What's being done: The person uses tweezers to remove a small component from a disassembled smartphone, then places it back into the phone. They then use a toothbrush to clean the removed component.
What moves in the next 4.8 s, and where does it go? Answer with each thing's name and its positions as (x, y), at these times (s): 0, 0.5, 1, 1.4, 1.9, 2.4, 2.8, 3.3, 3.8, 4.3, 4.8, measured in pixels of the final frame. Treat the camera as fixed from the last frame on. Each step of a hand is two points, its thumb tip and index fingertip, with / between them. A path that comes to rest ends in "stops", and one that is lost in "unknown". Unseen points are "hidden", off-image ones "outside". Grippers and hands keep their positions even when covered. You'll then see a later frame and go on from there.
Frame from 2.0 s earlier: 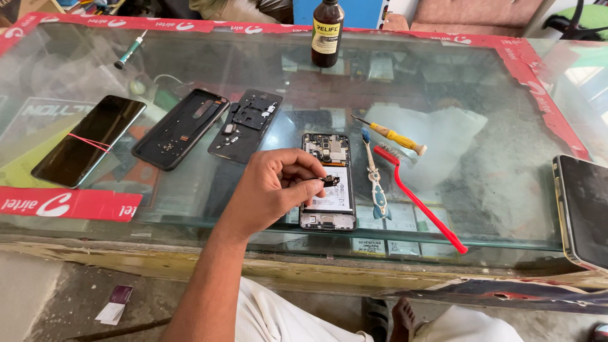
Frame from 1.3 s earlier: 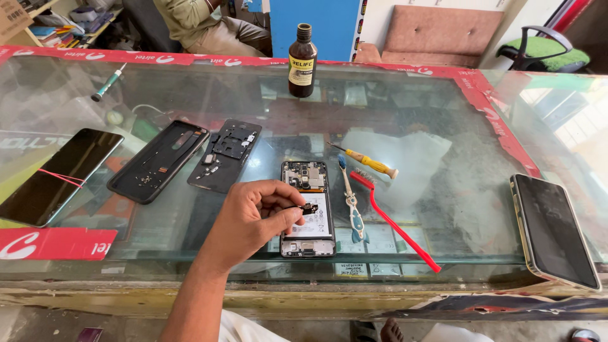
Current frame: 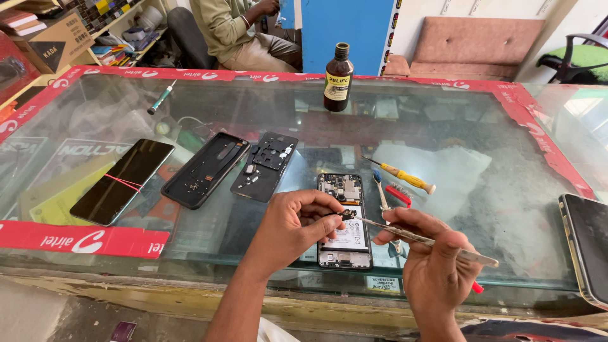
small black circuit board: (345, 215) (364, 206) (358, 210) (330, 242) (327, 210) (320, 195) (328, 202) (315, 195) (299, 199) (317, 199) (315, 201)
long metal tweezers: (427, 241) (438, 245) (423, 262) (389, 316) (377, 268) (367, 249) (378, 260) (364, 247) (347, 253) (367, 257) (361, 258)
left hand: (336, 220)/(341, 215) (353, 211)/(356, 202) (354, 218)/(357, 203) (319, 249)/(326, 237) (318, 216)/(324, 206) (314, 199)/(320, 193) (319, 205)/(326, 198) (305, 197)/(312, 190) (291, 203)/(299, 195) (311, 205)/(302, 191) (313, 207)/(302, 198)
right hand: (457, 239)/(410, 219) (409, 231)/(413, 219) (404, 240)/(407, 226) (360, 277)/(364, 276) (354, 234)/(356, 237) (349, 217)/(349, 219) (355, 225)/(355, 226) (340, 218)/(338, 217) (324, 223)/(323, 222) (344, 223)/(348, 223) (339, 226)/(341, 225)

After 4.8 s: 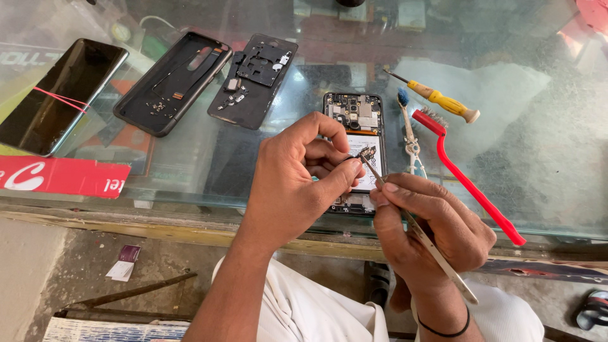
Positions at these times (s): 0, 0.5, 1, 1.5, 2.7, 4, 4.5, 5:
small black circuit board: (361, 156) (348, 155) (332, 151) (318, 156) (315, 162) (320, 172) (318, 176) (320, 178)
long metal tweezers: (420, 231) (402, 233) (387, 229) (373, 235) (369, 244) (373, 255) (388, 262) (391, 264)
left hand: (357, 164)/(343, 152) (343, 163)/(327, 150) (328, 159)/(309, 149) (312, 163)/(293, 153) (307, 169)/(290, 165) (313, 180)/(291, 177) (310, 179)/(293, 174) (310, 180)/(299, 173)
right hand: (388, 189)/(395, 189) (375, 193)/(378, 188) (361, 190)/(361, 185) (349, 191)/(348, 188) (346, 199)/(342, 196) (350, 210)/(348, 208) (362, 209)/(366, 219) (367, 212)/(368, 220)

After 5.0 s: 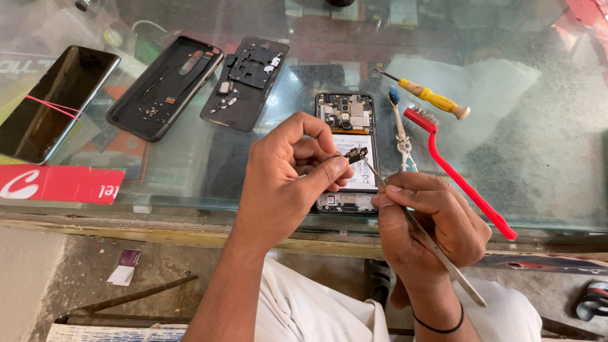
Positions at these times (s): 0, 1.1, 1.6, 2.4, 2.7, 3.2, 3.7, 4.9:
small black circuit board: (351, 155) (351, 160) (349, 162) (340, 159) (347, 160) (342, 145) (368, 153) (363, 157)
long metal tweezers: (425, 234) (419, 233) (432, 234) (412, 239) (414, 240) (465, 219) (467, 201) (438, 230)
left hand: (341, 158)/(330, 151) (340, 163)/(324, 163) (345, 165)/(341, 154) (333, 161)/(339, 135) (336, 161)/(342, 151) (344, 158)/(354, 119) (367, 167)/(372, 132) (367, 168)/(370, 139)
right hand: (396, 187)/(400, 193) (387, 186)/(393, 189) (402, 193)/(408, 190) (380, 196)/(391, 195) (378, 194)/(391, 193) (413, 175)/(415, 168) (396, 165)/(408, 164) (380, 169)/(394, 172)

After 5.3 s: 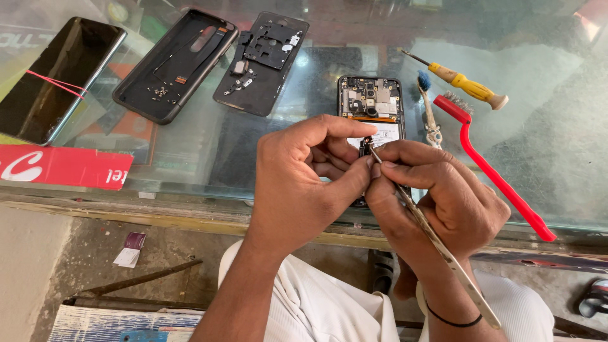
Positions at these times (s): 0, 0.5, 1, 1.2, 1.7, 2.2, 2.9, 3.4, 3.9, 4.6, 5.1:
small black circuit board: (366, 148) (367, 149) (377, 155) (381, 153) (387, 147) (380, 147) (375, 151) (375, 150) (373, 146) stops
long metal tweezers: (430, 234) (446, 240) (461, 241) (462, 245) (464, 240) (479, 244) (461, 240) (462, 238) (465, 235) stops
left hand: (366, 158)/(371, 130) (374, 159)/(370, 136) (375, 159)/(372, 147) (369, 163)/(376, 149) (381, 178)/(385, 150) (384, 173)/(380, 142) (381, 169)/(377, 140) (381, 172)/(379, 132) (378, 169)/(376, 127) stops
right hand: (382, 161)/(396, 173) (394, 160)/(408, 169) (408, 167)/(425, 178) (405, 167)/(425, 178) (407, 167)/(423, 173) (409, 160)/(427, 169) (398, 167)/(408, 167) stops

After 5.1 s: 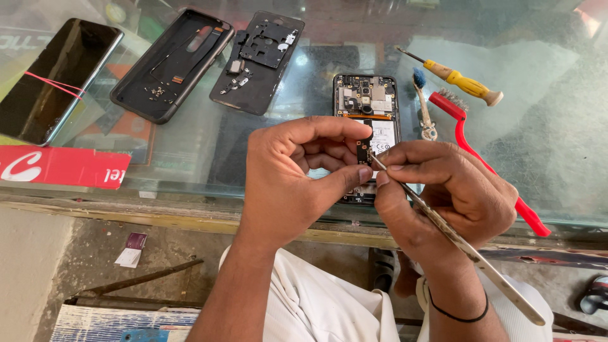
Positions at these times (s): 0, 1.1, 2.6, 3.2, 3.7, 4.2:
small black circuit board: (364, 147) (364, 146) (354, 177) stops
long metal tweezers: (453, 237) (465, 225) (478, 240) (473, 243) (470, 243) (463, 240)
left hand: (369, 171)/(366, 131) (360, 167)/(354, 135) (349, 173)/(352, 166) (345, 168)/(351, 166) (345, 170)/(352, 167) (357, 173)/(359, 168)
right hand: (387, 168)/(401, 170) (386, 166)/(402, 168) (392, 182)/(403, 179) (387, 180)/(406, 182) (384, 181)/(402, 183) (384, 176)/(399, 178)

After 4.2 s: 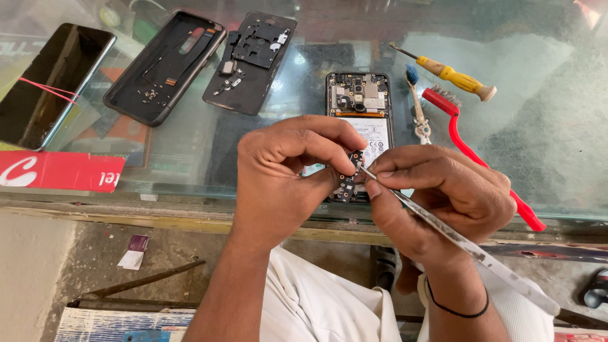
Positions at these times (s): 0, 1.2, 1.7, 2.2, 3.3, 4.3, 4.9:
small black circuit board: (349, 175) (349, 164) (351, 165) stops
long metal tweezers: (454, 237) (482, 233) (476, 234) (471, 231) (470, 233) (474, 229) (484, 235)
left hand: (348, 172)/(349, 166) (348, 162)/(358, 154) (353, 164)/(359, 156) (339, 161)/(357, 154) stops
right hand: (375, 174)/(390, 176) (394, 169)/(409, 175) (387, 169)/(406, 175) (380, 167)/(401, 174) (382, 166)/(401, 171) (383, 166)/(402, 174) (394, 165)/(415, 179)

